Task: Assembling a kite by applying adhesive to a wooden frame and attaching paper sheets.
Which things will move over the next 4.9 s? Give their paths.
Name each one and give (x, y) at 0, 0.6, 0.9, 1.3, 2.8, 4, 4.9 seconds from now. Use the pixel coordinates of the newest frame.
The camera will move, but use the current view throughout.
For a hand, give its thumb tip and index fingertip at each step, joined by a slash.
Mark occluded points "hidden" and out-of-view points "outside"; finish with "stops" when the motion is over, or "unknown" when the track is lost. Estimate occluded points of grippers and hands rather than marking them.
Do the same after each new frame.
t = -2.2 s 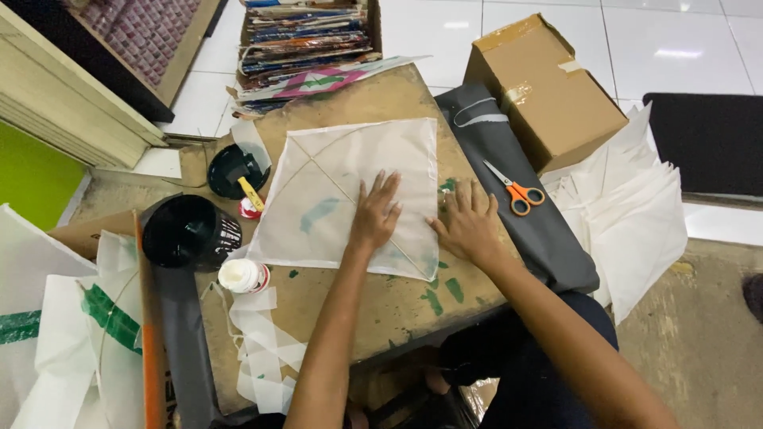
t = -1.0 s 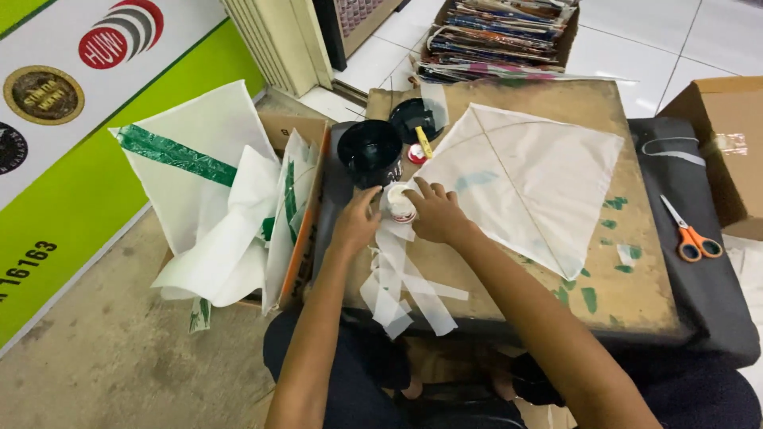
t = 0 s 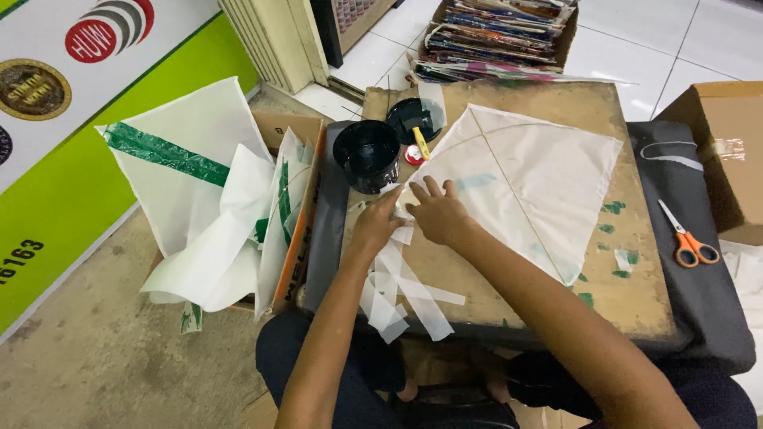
left hand: (407, 222)/(403, 184) (407, 220)/(400, 181) (411, 219)/(404, 179) (412, 218)/(403, 183) (408, 218)/(401, 179) (429, 183)/(424, 161) (567, 229)/(571, 212)
right hand: (425, 220)/(408, 211) (425, 214)/(416, 203) (437, 214)/(431, 202) (423, 204)/(421, 205) (431, 199)/(412, 193) (503, 197)/(483, 168) (601, 235)/(611, 207)

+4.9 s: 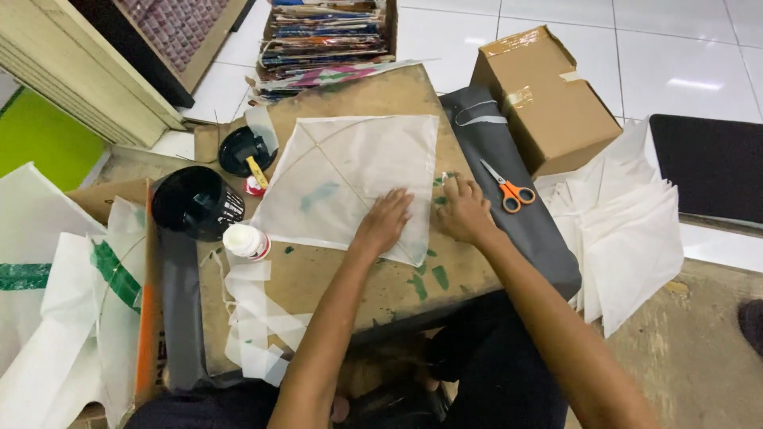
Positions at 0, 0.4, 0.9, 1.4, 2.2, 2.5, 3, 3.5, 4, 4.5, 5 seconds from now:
left hand: (410, 214)/(413, 196) (410, 198)/(413, 182) (411, 193)/(411, 167) (410, 176)/(416, 152) (409, 180)/(418, 157) (409, 179)/(417, 156) (408, 184)/(414, 166) (401, 211)/(407, 194) stops
right hand: (441, 209)/(444, 180) (416, 204)/(431, 182) (416, 192)/(438, 173) (407, 203)/(429, 182) (405, 228)/(436, 204) (397, 227)/(427, 206) (412, 241)/(429, 216) (407, 242)/(428, 217) (407, 243)/(428, 218) (411, 238)/(435, 214) (410, 238)/(430, 212)

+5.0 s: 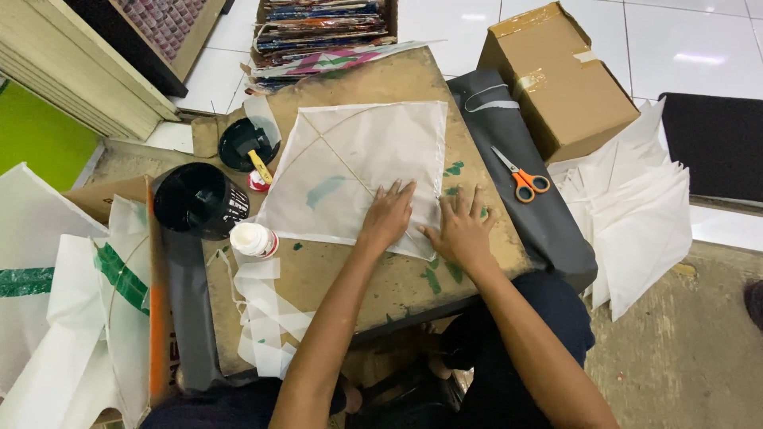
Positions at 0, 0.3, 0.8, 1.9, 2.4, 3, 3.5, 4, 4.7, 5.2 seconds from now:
left hand: (407, 204)/(414, 184) (406, 204)/(415, 183) (407, 205)/(415, 183) (430, 215)/(427, 191) (423, 214)/(423, 191) (276, 215)/(286, 191) (254, 261)/(221, 224) (253, 259)/(218, 219) (370, 216)/(356, 192) (423, 219)/(401, 193)
right hand: (421, 229)/(439, 202) (414, 226)/(434, 196) (414, 250)/(434, 214) (426, 277)/(442, 244) (429, 279)/(443, 247) (325, 254)/(304, 231) (283, 256)/(252, 241) (279, 239)/(267, 237) (421, 197)/(416, 177) (463, 215)/(461, 191)

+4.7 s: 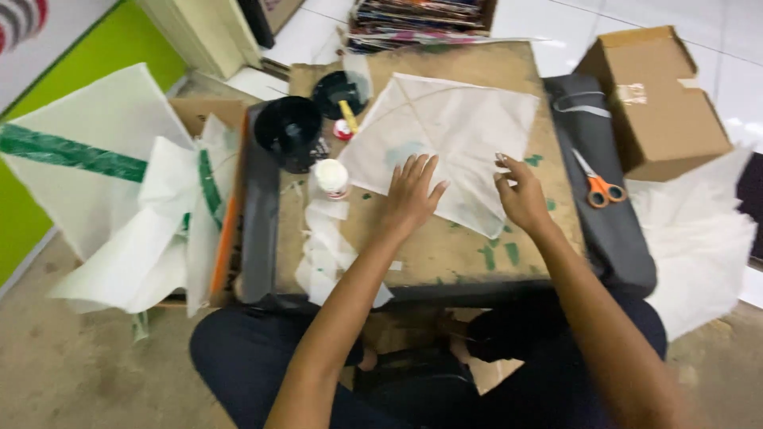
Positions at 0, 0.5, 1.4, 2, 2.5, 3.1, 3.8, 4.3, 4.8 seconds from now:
white paper kite with wooden frame: (444, 145) (447, 147) (481, 152) (478, 143) (468, 138) (468, 143) (474, 133) stops
left hand: (448, 181)/(437, 157) (494, 198)/(477, 170) (464, 212)/(470, 180) (438, 209)/(443, 191) (402, 199)/(408, 180) (374, 207)/(390, 187) (396, 210)/(410, 191) (398, 204)/(409, 192) (398, 202)/(406, 190)
right hand: (500, 176)/(499, 155) (539, 200)/(541, 178) (544, 189)/(549, 167) (506, 214)/(507, 189) (466, 210)/(460, 182) (453, 220)/(445, 190) (442, 212)/(425, 189) (441, 212)/(426, 187) (441, 210)/(431, 187)

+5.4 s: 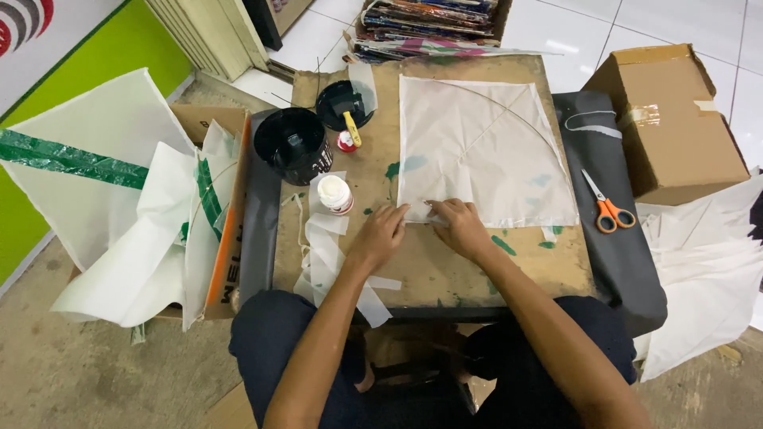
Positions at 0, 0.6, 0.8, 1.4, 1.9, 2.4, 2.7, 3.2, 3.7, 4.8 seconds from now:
left hand: (402, 222)/(410, 205) (396, 221)/(404, 205) (399, 223)/(403, 205) (400, 222)/(400, 202) (395, 221)/(397, 199) (397, 218)/(394, 199) (395, 218)/(388, 193) (385, 214)/(381, 188) (385, 214)/(383, 192) (450, 224)/(460, 211)
right hand: (436, 227)/(427, 203) (448, 223)/(439, 200) (450, 220)/(440, 200) (457, 226)/(449, 200) (461, 224)/(454, 198) (461, 221)/(451, 201) (461, 221)/(450, 201) (463, 222)/(455, 201) (464, 221)/(456, 201) (491, 232)/(483, 202)

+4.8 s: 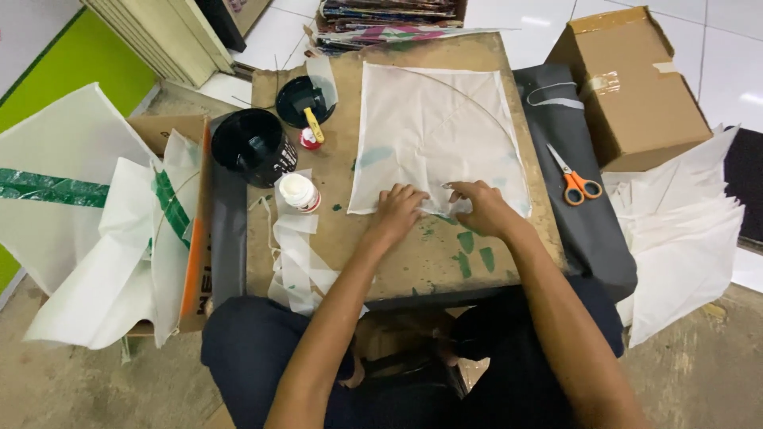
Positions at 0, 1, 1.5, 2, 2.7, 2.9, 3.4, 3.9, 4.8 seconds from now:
white paper kite with wooden frame: (436, 139) (432, 142) (432, 143) (432, 142) (434, 142) (433, 143) (436, 145) (428, 144) (420, 141)
left hand: (420, 213)/(429, 199) (407, 212)/(413, 205) (409, 211)/(412, 204) (408, 211)/(402, 193) (402, 209)/(399, 193) (387, 209)/(387, 194) (455, 214)/(456, 205) (437, 213)/(435, 211) (441, 211)/(439, 208)
right hand: (459, 217)/(448, 188) (453, 207)/(443, 193) (455, 209)/(443, 193) (459, 210)/(451, 189) (483, 220)/(476, 194) (482, 217)/(473, 193) (490, 205)/(483, 190) (491, 218)/(485, 193) (488, 212)/(479, 193)

